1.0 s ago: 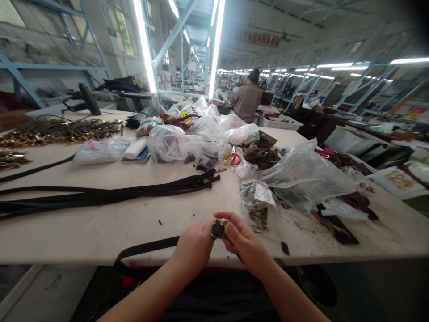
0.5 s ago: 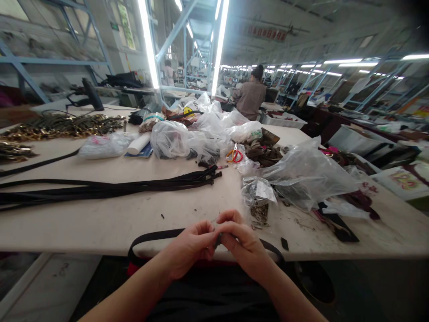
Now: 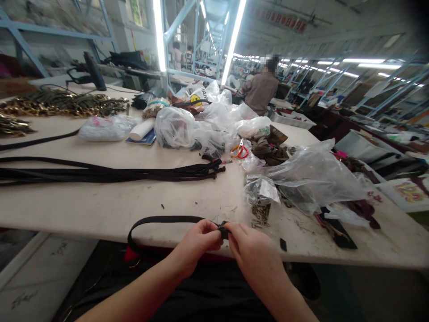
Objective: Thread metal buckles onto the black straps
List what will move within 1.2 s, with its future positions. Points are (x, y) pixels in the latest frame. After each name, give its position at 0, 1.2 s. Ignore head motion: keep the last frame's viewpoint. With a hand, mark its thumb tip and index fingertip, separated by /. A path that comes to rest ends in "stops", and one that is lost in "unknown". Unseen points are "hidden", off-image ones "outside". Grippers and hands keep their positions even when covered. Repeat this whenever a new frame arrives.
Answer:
black strap with slider buckle: (181, 218) (189, 213)

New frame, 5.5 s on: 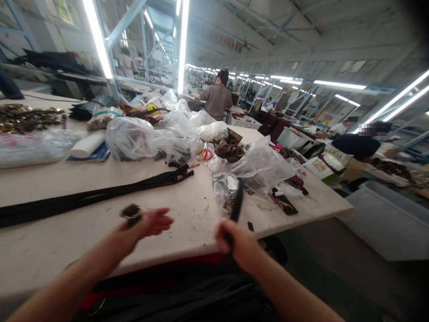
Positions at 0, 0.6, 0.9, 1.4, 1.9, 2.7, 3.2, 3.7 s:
black strap with slider buckle: (233, 219) (184, 232) (183, 235) (178, 253) (209, 246) (129, 245) (132, 249) (148, 233)
small metal ring buckle: hidden hidden (229, 202) (194, 224) hidden hidden hidden hidden
left hand: (154, 212)/(161, 211) (197, 211)/(197, 216) (198, 215)/(192, 225) (190, 219)/(186, 229) (183, 222)/(188, 221) (184, 220)/(191, 223) (191, 232)/(183, 235) (192, 235)/(186, 236)
right hand: (222, 220)/(217, 237) (228, 205)/(227, 205) (232, 207)/(230, 206) (200, 229)/(195, 224) (205, 214)/(198, 223) (188, 210)/(182, 216) (193, 229)/(186, 238) (197, 231)/(190, 227)

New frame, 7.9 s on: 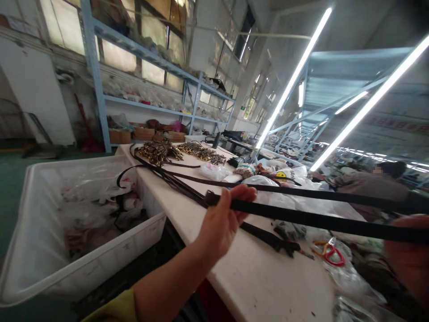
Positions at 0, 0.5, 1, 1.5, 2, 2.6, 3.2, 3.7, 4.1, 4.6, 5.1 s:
black strap with slider buckle: (302, 217) outside outside (304, 306) outside (295, 312) (267, 268) (264, 261) (265, 257) (275, 275) (269, 264)

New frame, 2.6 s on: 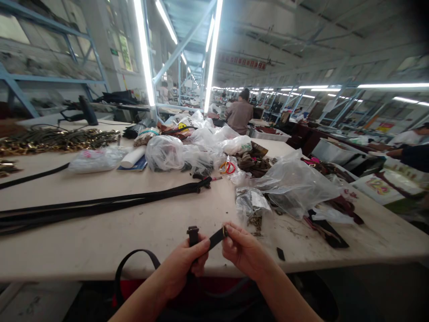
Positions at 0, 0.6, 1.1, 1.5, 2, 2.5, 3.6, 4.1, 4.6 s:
black strap with slider buckle: (194, 259) (162, 247) (162, 239) (150, 243) (162, 254) (173, 233) (179, 239) outside hidden
small metal ring buckle: (225, 231) (213, 263) hidden hidden hidden hidden hidden hidden hidden
left hand: (209, 237)/(205, 244) (208, 228)/(214, 229) (203, 229)/(213, 226) (208, 238)/(204, 232) (216, 251)/(208, 252) (212, 238)/(209, 243) (126, 232)/(145, 238) unknown
right hand: (228, 228)/(226, 231) (225, 225)/(218, 231) (212, 222)/(211, 233) (216, 228)/(213, 226) (224, 246)/(218, 245) (218, 237)/(212, 235) (273, 280)/(262, 269) unknown

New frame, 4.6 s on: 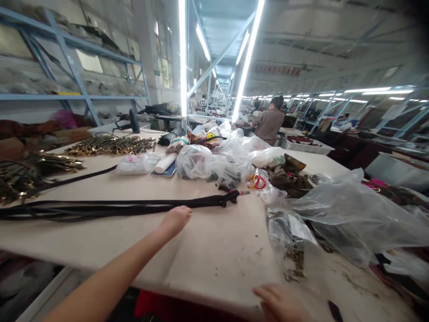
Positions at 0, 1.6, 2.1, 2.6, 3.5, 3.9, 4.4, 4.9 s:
black strap with slider buckle: hidden (231, 218) (303, 288) outside (238, 299) (235, 321) (192, 309) (184, 272)
small metal ring buckle: hidden hidden hidden hidden (300, 258) (265, 271) outside hidden
left hand: (190, 215)/(192, 215) (136, 224)/(146, 224) unknown

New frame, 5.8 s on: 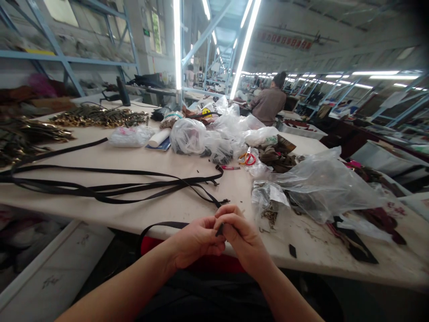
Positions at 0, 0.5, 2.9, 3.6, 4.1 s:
black strap with slider buckle: (174, 224) (185, 219) hidden hidden hidden
black strap with slider buckle: hidden hidden (139, 186) (122, 187) (146, 184)
left hand: (230, 235)/(229, 229) (226, 228)/(219, 230) (201, 190)/(202, 188) (196, 192)/(201, 187) (208, 197)/(211, 197)
right hand: (225, 224)/(220, 231) (233, 227)/(227, 221) (256, 239)/(248, 232) (221, 183)/(221, 180) (221, 197)/(216, 201)

